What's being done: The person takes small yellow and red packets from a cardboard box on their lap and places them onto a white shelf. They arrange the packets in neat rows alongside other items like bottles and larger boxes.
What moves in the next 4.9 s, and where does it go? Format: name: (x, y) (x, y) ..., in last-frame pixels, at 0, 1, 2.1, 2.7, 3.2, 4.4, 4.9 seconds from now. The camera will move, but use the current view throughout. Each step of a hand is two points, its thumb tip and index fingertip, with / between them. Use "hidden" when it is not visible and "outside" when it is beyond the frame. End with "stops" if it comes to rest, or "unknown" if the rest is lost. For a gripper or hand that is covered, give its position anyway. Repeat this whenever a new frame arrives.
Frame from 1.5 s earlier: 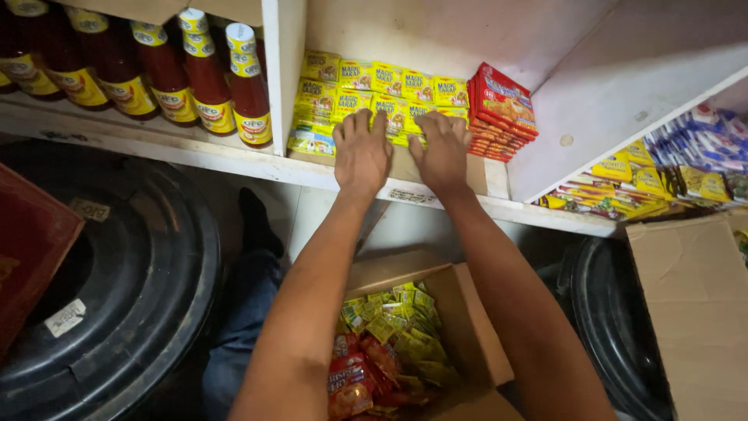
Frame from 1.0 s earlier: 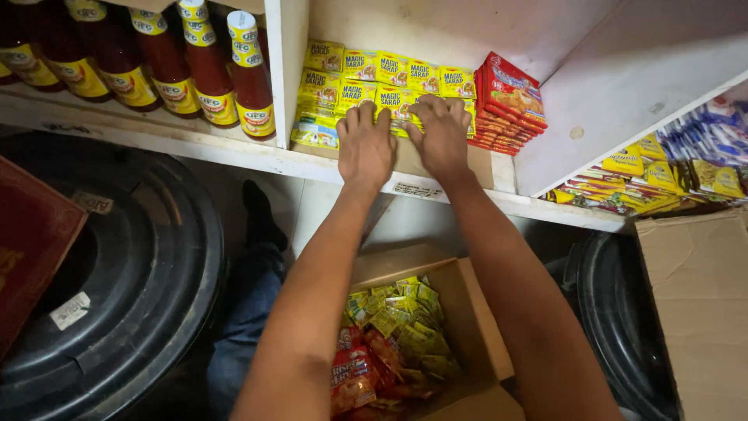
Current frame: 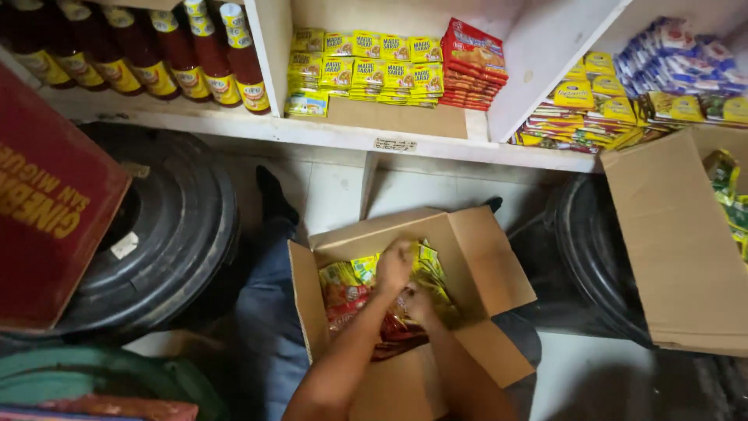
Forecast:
yellow Magic Sarap packet: hidden hidden (381, 277) (382, 286) (379, 262) (331, 81) (325, 82)
left hand: (407, 249)/(407, 242) (379, 279)/(377, 271) (372, 282)/(372, 281) (372, 282)/(376, 285) (369, 273)/(370, 271) (325, 101)/(319, 81) (323, 104)/(316, 90)
right hand: (399, 291)/(399, 290) (400, 283)/(398, 276) (394, 277)/(393, 277) (392, 276)/(391, 275) (397, 265)/(395, 257) (334, 95)/(334, 79) (325, 97)/(327, 82)

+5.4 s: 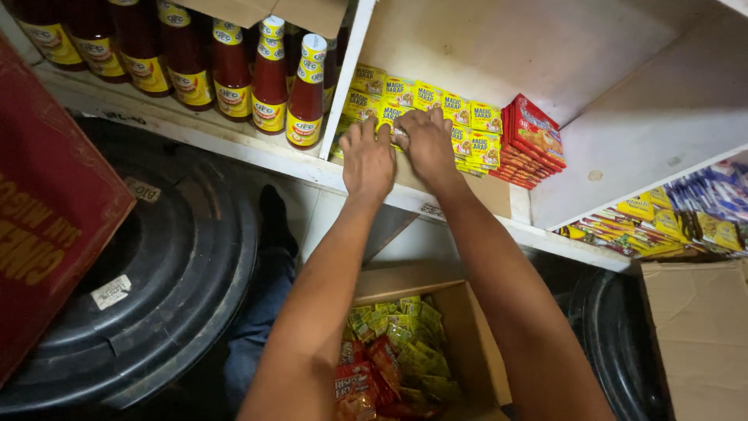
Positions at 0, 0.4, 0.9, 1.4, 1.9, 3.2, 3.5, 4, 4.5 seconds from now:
yellow Magic Sarap packet: hidden hidden hidden hidden hidden hidden (417, 321) (408, 347) (400, 346)
left hand: (391, 146)/(385, 129) (390, 147)/(386, 123) (429, 298)/(428, 287) (392, 347)/(389, 340) (382, 330)/(384, 321) (410, 329)/(407, 321) (413, 326)/(413, 311) (409, 353)/(406, 348) (396, 352)/(392, 349)
right hand: (394, 140)/(397, 125) (427, 222)/(431, 214) (397, 358)/(397, 351) (399, 365)/(398, 359) (416, 349)/(416, 342) (435, 324)/(434, 318) (423, 323)/(419, 323) (415, 337)/(408, 339) (413, 355)/(412, 336)

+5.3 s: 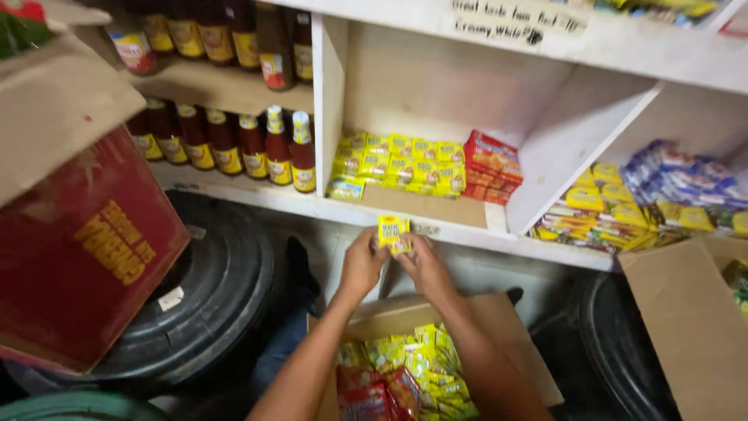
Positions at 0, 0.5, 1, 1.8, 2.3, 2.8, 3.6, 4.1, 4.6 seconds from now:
yellow Magic Sarap packet: (394, 233) (372, 161) (361, 146) (381, 154) stops
yellow and green Knorr packet: hidden hidden hidden hidden hidden hidden hidden (419, 315) (412, 349)
left hand: (387, 247)/(382, 231) (358, 177)/(357, 166) (356, 174)/(348, 150) (349, 172)/(347, 155) (388, 297)/(379, 295) (368, 336)/(366, 336) (396, 339)/(390, 341) (415, 312)/(407, 315) (407, 348)/(403, 344)
right hand: (398, 257)/(404, 239) (375, 179)/(376, 164) (357, 160)/(359, 148) (398, 291)/(397, 290) (416, 371)/(409, 363) (419, 357)/(419, 353) (421, 361)/(420, 359) (424, 323)/(424, 325) (426, 343)/(424, 348)

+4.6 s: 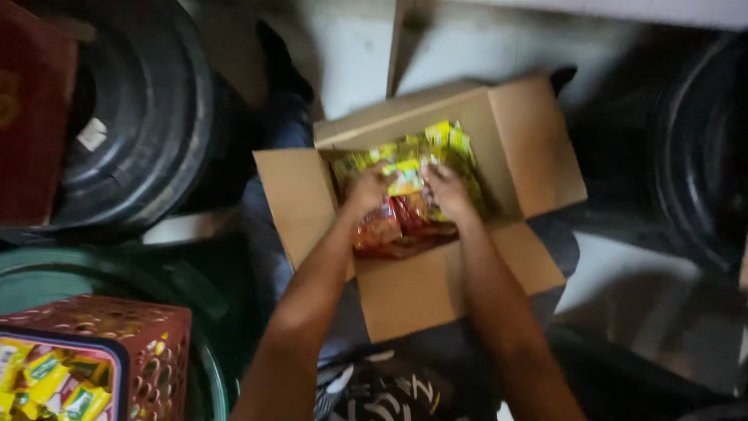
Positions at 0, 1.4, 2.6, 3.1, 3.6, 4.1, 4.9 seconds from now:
yellow and green Knorr packet: (404, 177) outside stops
left hand: (400, 174)/(397, 168) outside outside (395, 111)/(398, 105) (393, 128)/(388, 124) (381, 129)/(380, 128) (378, 150)/(381, 155)
right hand: (423, 169)/(421, 173) outside outside (418, 141)/(415, 137) (389, 135)/(389, 133) (396, 132)/(395, 119) (400, 148)/(400, 135)

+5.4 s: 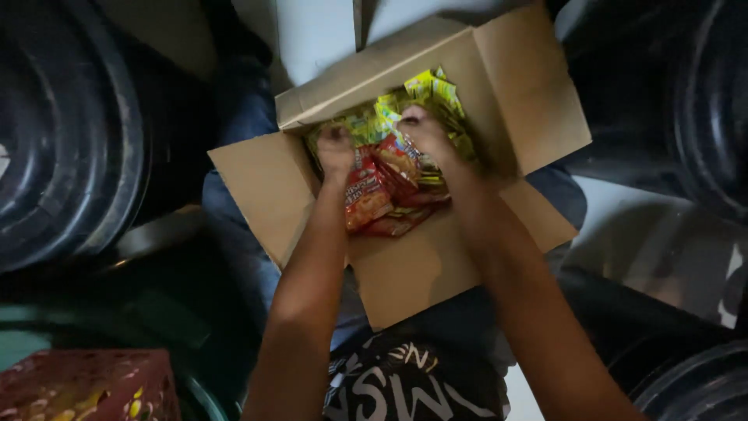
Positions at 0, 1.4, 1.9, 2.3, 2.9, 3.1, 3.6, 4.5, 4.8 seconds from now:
yellow and green Knorr packet: hidden (396, 131) (390, 107) outside outside outside outside outside outside
left hand: (347, 121)/(348, 115) (386, 143)/(385, 144) (365, 122)/(371, 117) outside outside outside outside outside outside
right hand: (395, 125)/(402, 121) (413, 121)/(413, 122) (408, 120)/(408, 108) outside outside outside outside outside outside

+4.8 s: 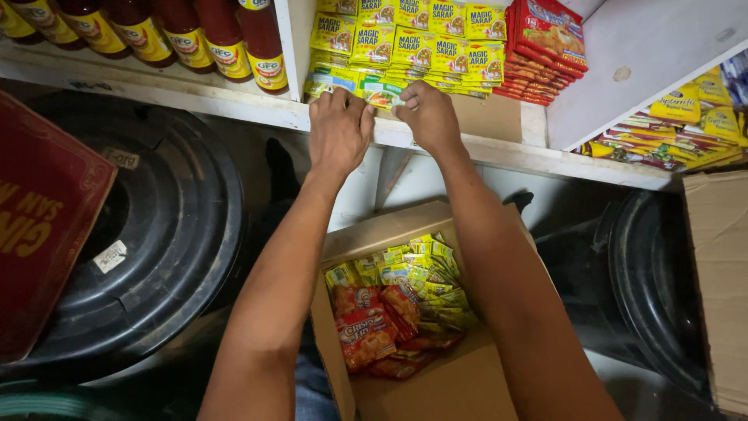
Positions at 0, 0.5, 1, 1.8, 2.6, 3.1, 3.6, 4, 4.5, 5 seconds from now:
yellow and green Knorr packet: (383, 92) (384, 93) (385, 92) hidden hidden hidden hidden hidden (402, 105) (402, 105)
yellow and blue Knorr packet: hidden hidden hidden hidden (404, 253) (409, 266) (412, 280) (424, 272) (429, 239) (440, 191)
left hand: (372, 108)/(363, 109) (371, 107)/(364, 107) (372, 108)/(364, 107) (355, 134)/(360, 130) (401, 255)/(390, 251) (397, 265)/(393, 266) (406, 269)/(405, 271) (418, 259)/(404, 280) (419, 247)/(416, 251) (416, 209)/(406, 192)
right hand: (393, 111)/(405, 99) (394, 111)/(407, 96) (394, 112)/(408, 95) (473, 119)/(471, 125) (416, 269)/(416, 253) (421, 249)/(425, 258) (424, 254)/(416, 266) (445, 247)/(434, 259) (459, 242)/(459, 234) (469, 204)/(466, 191)

